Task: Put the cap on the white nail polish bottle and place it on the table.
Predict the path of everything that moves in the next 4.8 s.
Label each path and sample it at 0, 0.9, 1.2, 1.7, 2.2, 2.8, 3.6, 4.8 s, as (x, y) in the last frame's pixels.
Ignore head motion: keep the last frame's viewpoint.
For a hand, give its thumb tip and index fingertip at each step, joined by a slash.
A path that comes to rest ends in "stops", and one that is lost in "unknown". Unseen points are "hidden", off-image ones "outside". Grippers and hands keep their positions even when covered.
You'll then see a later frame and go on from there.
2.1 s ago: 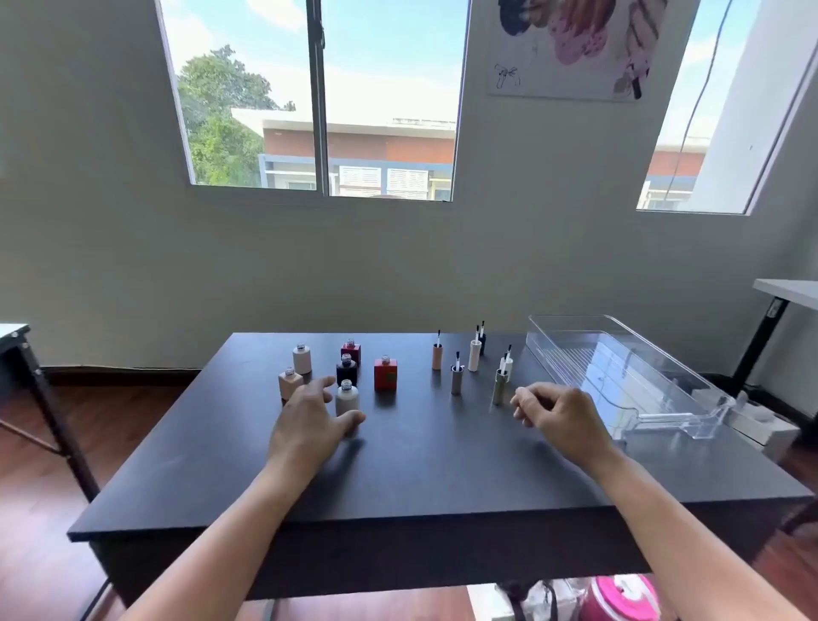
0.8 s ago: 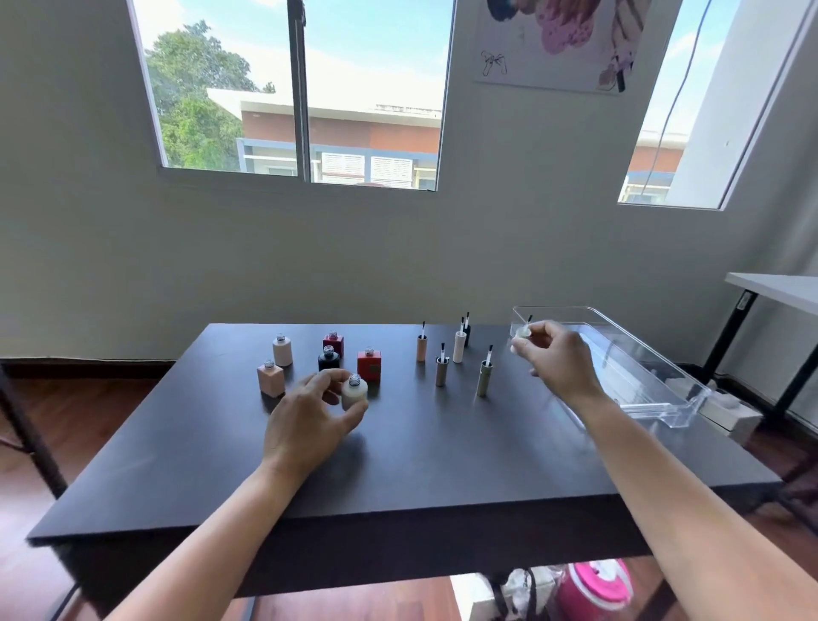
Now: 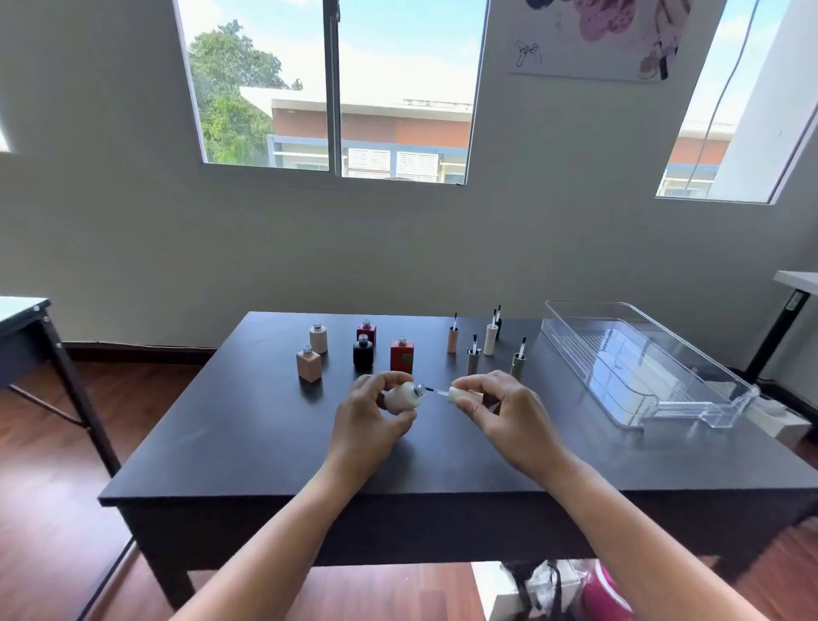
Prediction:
white nail polish bottle: (401, 398) (404, 400) (408, 403) (409, 402) (410, 403) (415, 404) (422, 411) (430, 415)
white brush cap: (464, 396) (449, 389) (440, 395) (439, 394) (442, 398) (448, 400) (454, 408) (450, 416)
left hand: (412, 413)/(412, 382) (412, 414)/(415, 383) (417, 417)/(419, 382) (417, 417)/(419, 385) (417, 417)/(421, 386) (425, 419)/(426, 384) (428, 422)/(431, 387) (423, 429)/(431, 401)
right hand: (454, 398)/(452, 388) (458, 394)/(445, 372) (447, 395)/(445, 386) (441, 392)/(448, 382) (452, 377)/(458, 415) (452, 379)/(454, 412) (451, 417)/(455, 402) (448, 412)/(449, 429)

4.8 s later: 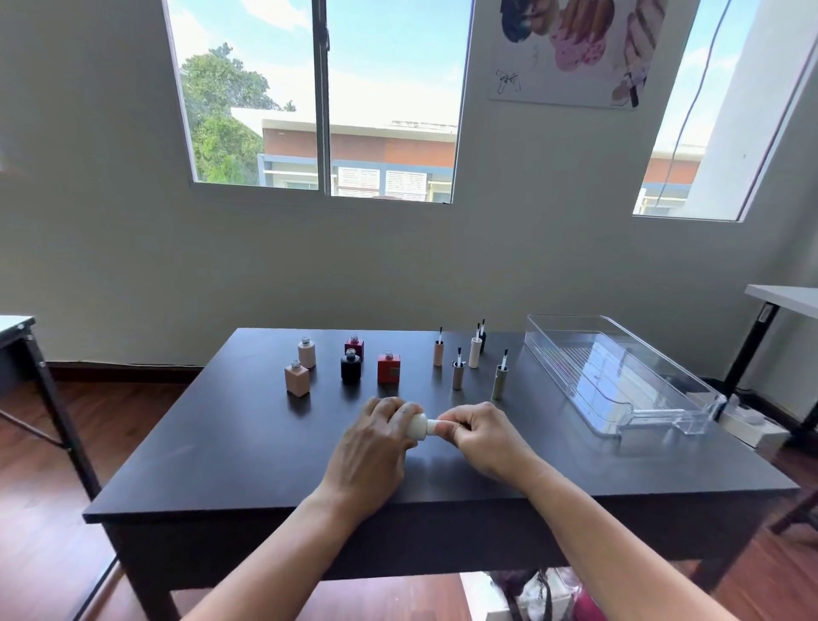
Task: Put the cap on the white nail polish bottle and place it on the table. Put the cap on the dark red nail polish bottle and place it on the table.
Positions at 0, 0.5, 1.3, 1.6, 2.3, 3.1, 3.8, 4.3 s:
white nail polish bottle: (415, 426) (411, 428) (392, 430) stops
white brush cap: (435, 426) (435, 421) (393, 405) stops
dark red nail polish bottle: (354, 347) (354, 347) (354, 347) (354, 347) (354, 347) (352, 325) (358, 363) (361, 372)
round rose-gold brush cap: (458, 375) (458, 375) (458, 369) (459, 371) (451, 363) (444, 349) (442, 333) (426, 359)
left hand: (409, 440)/(416, 412) (417, 439)/(414, 413) (401, 443)/(391, 427) (399, 451)/(394, 413) (336, 334)/(342, 314) (351, 332)/(343, 325) (367, 375)/(366, 356) (370, 387)/(372, 367)
right hand: (433, 423)/(434, 439) (426, 419)/(426, 423) (448, 374)/(455, 389) (457, 377)/(457, 391) (443, 369)/(446, 372) (438, 354)/(438, 355) (446, 331)/(436, 325) (432, 353)/(422, 348)

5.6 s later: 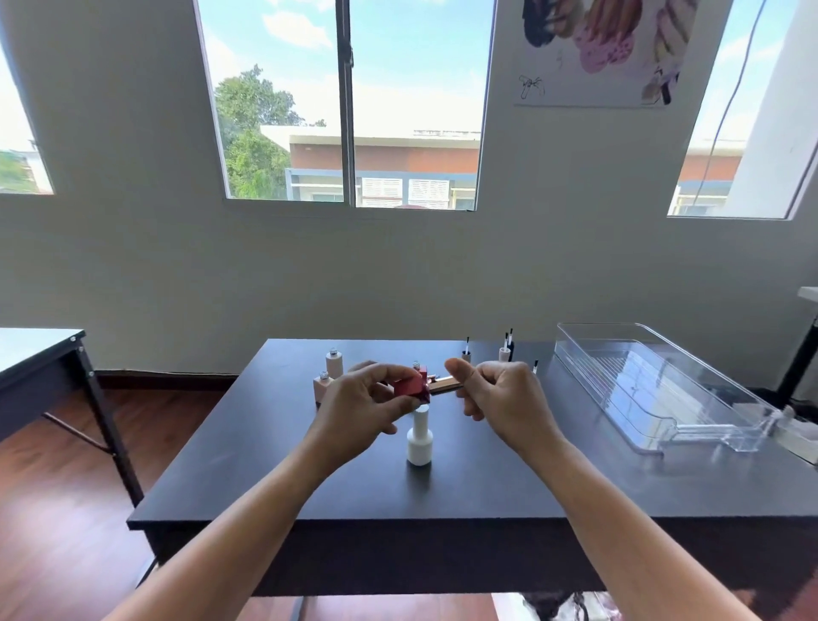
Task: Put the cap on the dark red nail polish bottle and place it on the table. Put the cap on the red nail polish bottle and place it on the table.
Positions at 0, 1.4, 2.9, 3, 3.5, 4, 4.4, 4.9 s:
dark red nail polish bottle: (410, 385) (417, 385) (384, 408) (383, 418) (379, 434) (387, 443) stops
round rose-gold brush cap: (444, 384) (451, 387) (393, 378) (385, 387) (375, 407) (387, 413) stops
square gold brush cap: (529, 384) (529, 384) (529, 384) (529, 384) (529, 384) (528, 389) (523, 384) (496, 383)
left hand: (416, 401)/(417, 377) (421, 398)/(427, 373) (388, 412)/(376, 404) (386, 422)/(374, 413) (379, 441)/(370, 430) (389, 451)/(378, 436) (389, 421)/(381, 398) (413, 368)/(406, 340)
right hand: (450, 356)/(463, 402) (460, 363)/(478, 404) (497, 367)/(497, 375) (521, 365)/(522, 379) (521, 403)/(544, 380) (518, 396)/(527, 393) (516, 391)/(522, 397) (488, 393)/(494, 397)

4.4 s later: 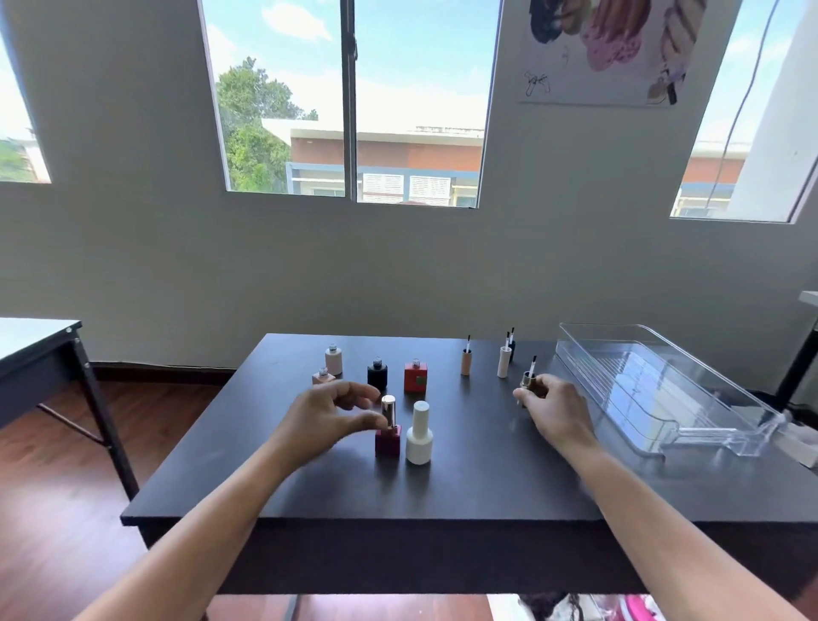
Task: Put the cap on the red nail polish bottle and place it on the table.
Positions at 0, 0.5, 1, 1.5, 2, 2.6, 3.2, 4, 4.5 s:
red nail polish bottle: (415, 379) (415, 379) (422, 358) (427, 340) (428, 352) (433, 358) (434, 359) (428, 356) (426, 357)
square gold brush cap: (525, 384) (498, 382) (499, 369) (502, 328) (496, 341) (480, 354) (478, 361) (466, 355) (472, 358)
left hand: (389, 419)/(381, 396) (413, 365)/(407, 337) (421, 358)/(415, 345) (435, 356)/(426, 335) (439, 365)/(431, 348) (442, 374)/(453, 359) (441, 374)/(452, 360) (433, 371)/(443, 351) (432, 372)/(443, 352)
right hand: (517, 391)/(523, 397) (489, 392)/(495, 396) (500, 384)/(487, 373) (509, 334)/(502, 322) (505, 343)/(493, 333) (489, 358)/(487, 335) (495, 335)/(498, 378) (481, 346)/(482, 365) (466, 370)/(476, 336)

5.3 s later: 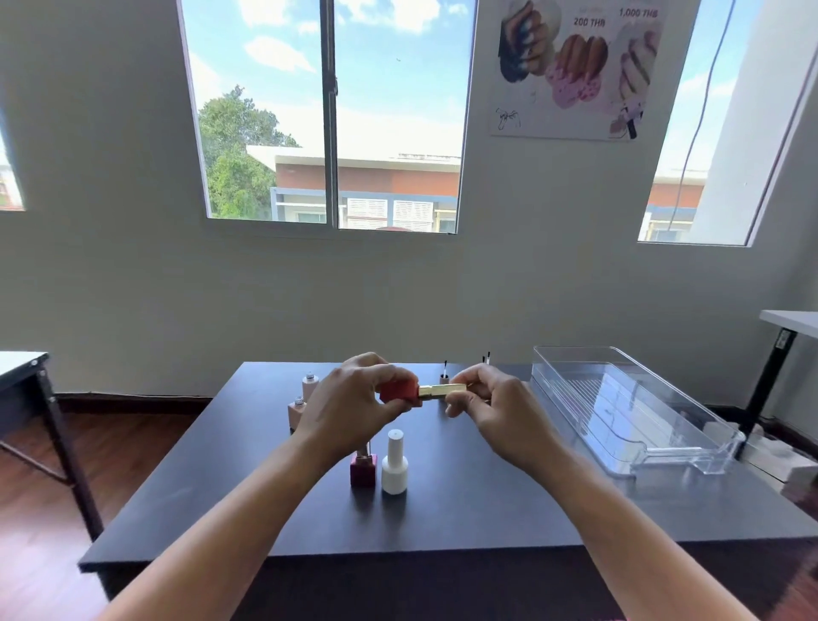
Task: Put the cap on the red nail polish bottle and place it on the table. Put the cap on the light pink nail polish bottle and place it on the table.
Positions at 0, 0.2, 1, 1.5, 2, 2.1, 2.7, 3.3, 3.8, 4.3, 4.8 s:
red nail polish bottle: (399, 391) (398, 391) (413, 392) (395, 408) (400, 429) stops
square gold brush cap: (442, 391) (439, 391) (440, 394) (408, 377) (403, 398) (403, 399) (402, 408) stops
light pink nail polish bottle: (309, 387) (309, 387) (309, 387) (309, 387) (309, 387) (309, 387) (309, 387) (309, 387) (309, 385) (334, 340) (384, 375)
light pink brush cap: hidden hidden hidden (480, 385) (481, 380) (481, 380) (477, 383) (450, 391) (441, 383) (444, 370) (458, 367)
left hand: (409, 405)/(419, 388) (411, 406)/(419, 390) (421, 401)/(415, 387) (402, 417)/(393, 401) (391, 433)/(387, 419) (393, 434)/(389, 420) (377, 408)/(384, 391) (303, 374)/(301, 363) (310, 396)/(312, 389) (344, 355)/(353, 330) (400, 384)/(390, 367)
right hand: (451, 393)/(450, 390) (449, 392)/(446, 384) (444, 394)/(449, 411) (494, 388)/(492, 384) (472, 387)/(483, 379) (471, 387)/(482, 380) (474, 383)/(477, 386) (444, 395)/(447, 390) (435, 385)/(437, 382) (439, 382)/(448, 364) (466, 366)/(457, 362)

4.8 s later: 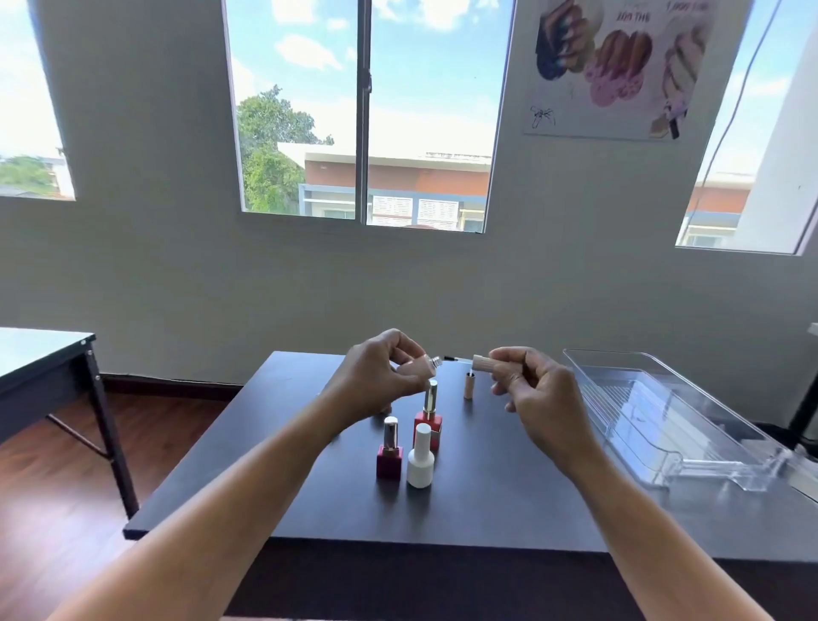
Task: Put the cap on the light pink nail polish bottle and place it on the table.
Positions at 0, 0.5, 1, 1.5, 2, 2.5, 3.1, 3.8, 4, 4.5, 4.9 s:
light pink nail polish bottle: (418, 368) (424, 369) (440, 377) (434, 383) (436, 383) (443, 383) (446, 384) (443, 377) (423, 378) (388, 407) (385, 414)
light pink brush cap: (489, 365) (485, 367) (475, 374) (465, 380) (473, 381) (479, 382) (481, 382) (465, 379) (450, 372) (391, 379) (391, 395)
left hand: (430, 379)/(420, 361) (435, 382)/(430, 363) (451, 390)/(450, 372) (447, 394)/(445, 376) (447, 397)/(447, 376) (453, 397)/(452, 377) (458, 391)/(456, 376) (445, 376)/(450, 367) (440, 384)/(433, 370) (395, 411)/(387, 407) (385, 429)/(388, 421)
right hand: (497, 364)/(489, 359) (497, 366)/(487, 360) (493, 369)/(491, 374) (480, 363)/(484, 360) (495, 351)/(486, 400) (493, 352)/(493, 406) (485, 380)/(482, 378) (473, 376)/(470, 390) (462, 365)/(461, 360) (481, 388)/(484, 385) (460, 384)/(479, 372)

